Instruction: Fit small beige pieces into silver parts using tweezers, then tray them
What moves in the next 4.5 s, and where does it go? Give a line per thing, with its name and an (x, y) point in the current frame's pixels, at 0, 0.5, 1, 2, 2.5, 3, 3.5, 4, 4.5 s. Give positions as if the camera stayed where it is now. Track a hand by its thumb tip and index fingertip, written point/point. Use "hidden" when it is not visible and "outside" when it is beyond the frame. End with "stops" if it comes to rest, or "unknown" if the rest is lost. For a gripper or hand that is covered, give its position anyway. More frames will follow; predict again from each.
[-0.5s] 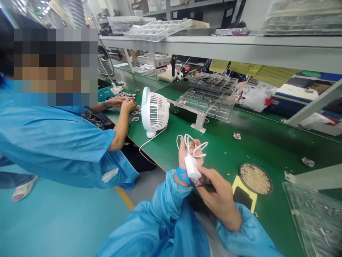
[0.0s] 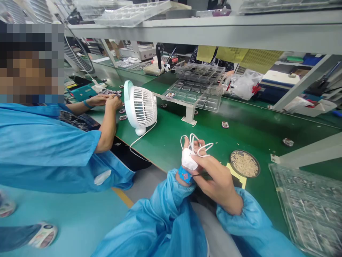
white charger with cable: (191, 155) (188, 152) (189, 153) (192, 152) (193, 153) (192, 153) (193, 154) (195, 152) (196, 150)
black tweezers: (199, 174) (194, 169) (202, 163) (207, 163) (207, 163) (207, 163) (209, 163) (212, 160) (217, 158)
right hand: (196, 172)/(192, 158) (195, 167)/(188, 153) (195, 163)/(190, 150) (197, 162)/(193, 149) (197, 163)/(193, 150) (197, 163)/(192, 150) (198, 163)/(194, 150) (202, 160)/(199, 149) (206, 157)/(210, 158)

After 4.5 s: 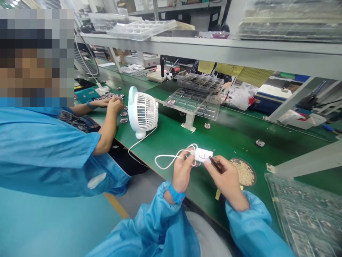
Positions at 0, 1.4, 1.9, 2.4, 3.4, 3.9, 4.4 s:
white charger with cable: (196, 156) (175, 142) (177, 137) stops
black tweezers: (215, 165) (239, 179) (267, 197) (280, 207) (274, 193) (263, 196) (264, 195)
small silver-pink housing: (207, 126) (207, 126) (207, 126) (217, 141) (240, 174) stops
left hand: (193, 155)/(193, 150) (179, 146)/(172, 128) (203, 148)/(207, 141) unknown
right hand: (205, 163)/(208, 165) (232, 177)/(231, 176) (256, 199)/(254, 196) (263, 198)/(260, 197) (254, 188)/(254, 188) (245, 187)/(246, 185) (245, 187)/(246, 185)

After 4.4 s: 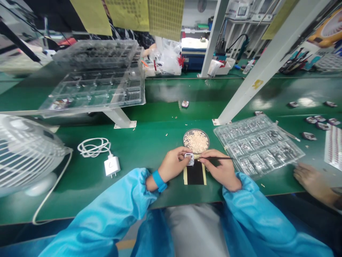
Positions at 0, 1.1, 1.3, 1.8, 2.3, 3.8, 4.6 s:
black tweezers: (216, 158) (215, 160) (215, 160) (215, 157) (216, 159) (237, 168) hidden
left hand: (191, 158)/(193, 153) (189, 159)/(194, 154) (189, 159)/(194, 154) (190, 160)/(195, 154) (190, 160)/(195, 154) (191, 153)/(190, 147) (193, 156)/(189, 143)
right hand: (202, 160)/(202, 158) (201, 161)/(200, 159) (201, 162)/(200, 159) (202, 160)/(201, 158) (202, 162)/(201, 159) (241, 164)/(230, 171) (283, 126)/(283, 130)

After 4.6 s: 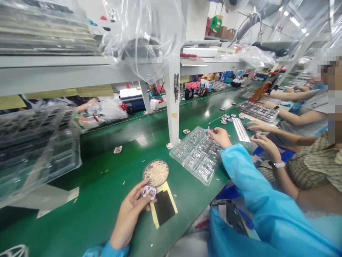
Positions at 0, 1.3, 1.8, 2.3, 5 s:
small silver-pink housing: (149, 192) (139, 193) (138, 195) (137, 197) hidden
right hand: (207, 133)/(210, 134) (150, 187)/(158, 194) unknown

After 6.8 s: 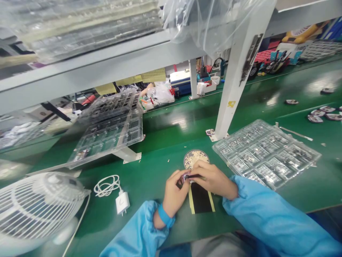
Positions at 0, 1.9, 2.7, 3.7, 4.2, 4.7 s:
black tweezers: (194, 176) (207, 163) (219, 172) (217, 185) (220, 189) (219, 184)
small silver-pink housing: (185, 178) (144, 150) stops
right hand: (192, 178)/(187, 175) (201, 169)/(201, 168) (210, 178)/(210, 175) (208, 187)/(204, 185) (208, 189)/(204, 186) (209, 188)/(207, 184)

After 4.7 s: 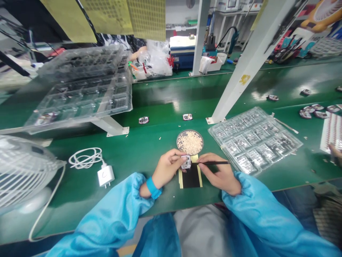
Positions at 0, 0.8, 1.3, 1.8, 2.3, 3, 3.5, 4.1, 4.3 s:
black tweezers: (212, 163) (213, 169) (212, 165) (276, 148) (288, 141) (214, 159) (208, 148) (199, 152) (199, 151)
small silver-pink housing: (186, 162) (187, 163) (186, 163) (185, 158) (184, 163) (189, 185) (181, 162) (182, 157) (184, 157)
small dark metallic insert: hidden hidden hidden hidden hidden (204, 171) (191, 148) (185, 157) (185, 156)
left hand: (189, 158)/(187, 156) (188, 160)/(187, 157) (188, 160)/(187, 157) (188, 161)/(183, 150) (190, 163)/(188, 158) (196, 172)/(196, 172) (179, 153)/(184, 156) (182, 163)/(185, 150) (185, 163)/(185, 150)
right hand: (202, 166)/(200, 163) (201, 170)/(199, 167) (203, 167)/(201, 167) (267, 149)/(255, 151) (279, 146)/(283, 147) (207, 169)/(204, 152) (193, 152)/(195, 151) (187, 159)/(189, 163) (188, 157)/(190, 162)

